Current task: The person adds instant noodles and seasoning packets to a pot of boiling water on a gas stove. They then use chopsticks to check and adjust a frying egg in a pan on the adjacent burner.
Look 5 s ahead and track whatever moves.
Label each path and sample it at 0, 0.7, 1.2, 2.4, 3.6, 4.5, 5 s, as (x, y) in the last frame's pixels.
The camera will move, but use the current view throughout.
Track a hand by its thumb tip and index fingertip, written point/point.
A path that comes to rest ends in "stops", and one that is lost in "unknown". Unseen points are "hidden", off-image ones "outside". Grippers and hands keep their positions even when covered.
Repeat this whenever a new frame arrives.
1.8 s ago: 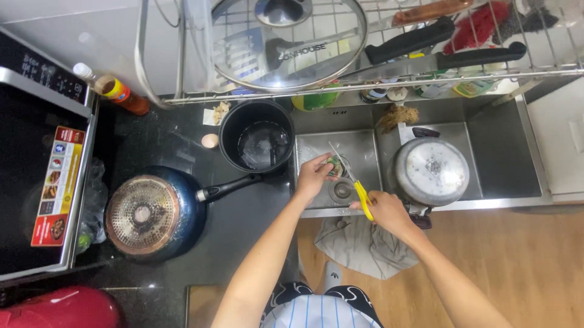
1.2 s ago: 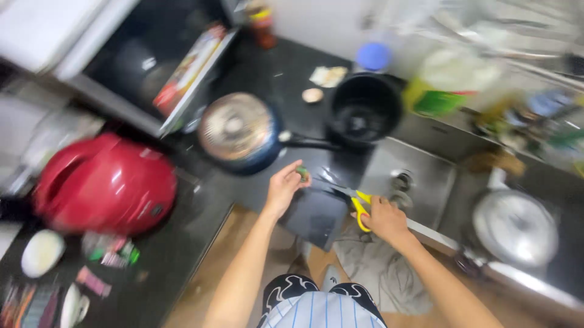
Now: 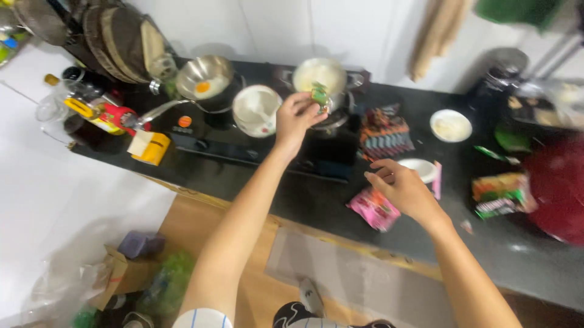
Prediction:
small green seasoning sachet: (319, 95) (312, 50) (308, 50) (311, 52) (313, 51) (311, 44) (313, 44)
left hand: (316, 104)/(313, 93) (310, 48)/(314, 35) (306, 45)/(306, 43) (304, 49)/(306, 47) (305, 44)/(309, 44) (303, 41)/(306, 41) (307, 41)/(309, 38)
right hand: (371, 176)/(374, 165) (317, 48)/(316, 44) (315, 49)/(315, 47) (315, 49)/(315, 51) (322, 47)/(319, 49) (321, 44)/(318, 44) (319, 39)/(317, 40)

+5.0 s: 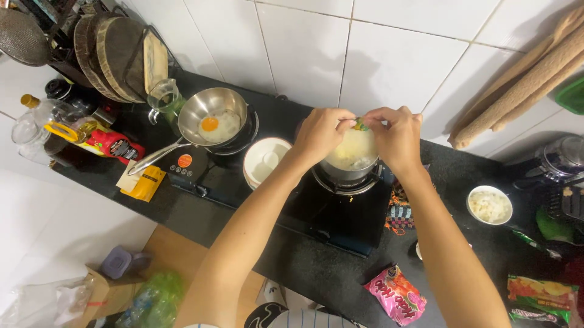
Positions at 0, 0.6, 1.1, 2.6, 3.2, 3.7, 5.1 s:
small green seasoning sachet: (360, 125) (354, 129) (352, 129) (380, 209) (373, 218) (372, 219) outside
left hand: (354, 122)/(355, 116) (349, 122)/(349, 122) (346, 124)/(349, 123) (333, 243)/(326, 248) (336, 234)/(331, 246) (336, 236)/(329, 247) outside
right hand: (367, 119)/(365, 119) (364, 126)/(363, 126) (366, 127)/(362, 129) (379, 242)/(378, 243) (376, 257)/(374, 255) (376, 259)/(374, 258) outside

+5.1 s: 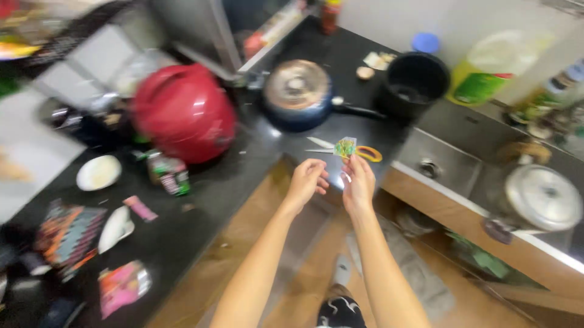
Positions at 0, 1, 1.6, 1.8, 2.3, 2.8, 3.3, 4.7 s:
small green seasoning sachet: (345, 147) (434, 93) (401, 89) (401, 89) hidden hidden hidden hidden
left hand: (322, 165)/(325, 166) (439, 80)/(437, 82) (397, 71)/(397, 71) (328, 85)/(331, 84) (152, 233)/(151, 221) outside (139, 300)/(143, 282) outside
right hand: (355, 157)/(352, 155) (438, 101)/(433, 99) (416, 87)/(409, 87) (351, 80)/(345, 80) (201, 192)/(189, 185) outside (177, 266)/(172, 254) outside

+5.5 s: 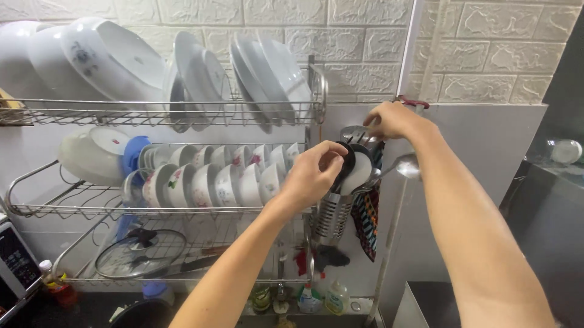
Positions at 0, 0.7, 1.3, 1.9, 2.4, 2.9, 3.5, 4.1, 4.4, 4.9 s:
pair of wooden chopsticks: hidden hidden (342, 154) (363, 94) outside hidden hidden hidden hidden hidden
left hand: (340, 160)/(344, 153) (355, 136)/(348, 131) (318, 142)/(311, 136) (360, 63)/(366, 54) unknown
right hand: (372, 133)/(369, 124) (361, 142)/(354, 135) (347, 135)/(343, 118) (384, 47)/(373, 46) outside unknown

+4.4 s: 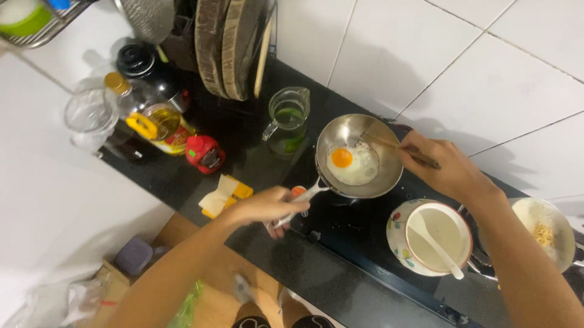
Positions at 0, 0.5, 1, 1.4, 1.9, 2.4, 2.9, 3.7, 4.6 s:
pair of wooden chopsticks: (401, 149) (401, 149) (417, 151) (420, 158) (430, 175) (428, 186) (434, 201) (416, 213) (359, 200)
left hand: (307, 205)/(290, 211) (308, 203)/(304, 210) (308, 202)/(306, 209) (308, 202)/(305, 209) (308, 203)/(304, 209) (307, 203)/(303, 208) (308, 203)/(304, 207) (308, 202)/(306, 207) (306, 200)/(301, 208)
right hand: (400, 157)/(403, 149) (397, 153)/(397, 147) (411, 156)/(412, 155) (415, 161)/(418, 163) (430, 172)/(433, 180) (433, 181)/(432, 194) (443, 197)/(439, 206) (426, 212)/(419, 218) (356, 210)/(359, 203)

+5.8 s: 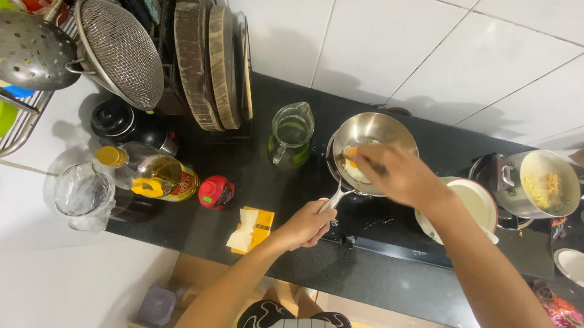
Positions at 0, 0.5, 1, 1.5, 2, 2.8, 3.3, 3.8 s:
pair of wooden chopsticks: (365, 160) (350, 145) (348, 137) (356, 128) (373, 120) (388, 119) (427, 121) (442, 164)
small steel frying pan: (374, 153) (370, 153) (370, 152) (369, 153) (372, 153) (366, 149) stops
right hand: (354, 162)/(355, 159) (343, 135)/(338, 128) (334, 125)/(338, 133) (339, 113)/(351, 130) (357, 99)/(365, 128) (378, 94)/(380, 129) (432, 96)/(426, 129) (451, 141)/(449, 174)

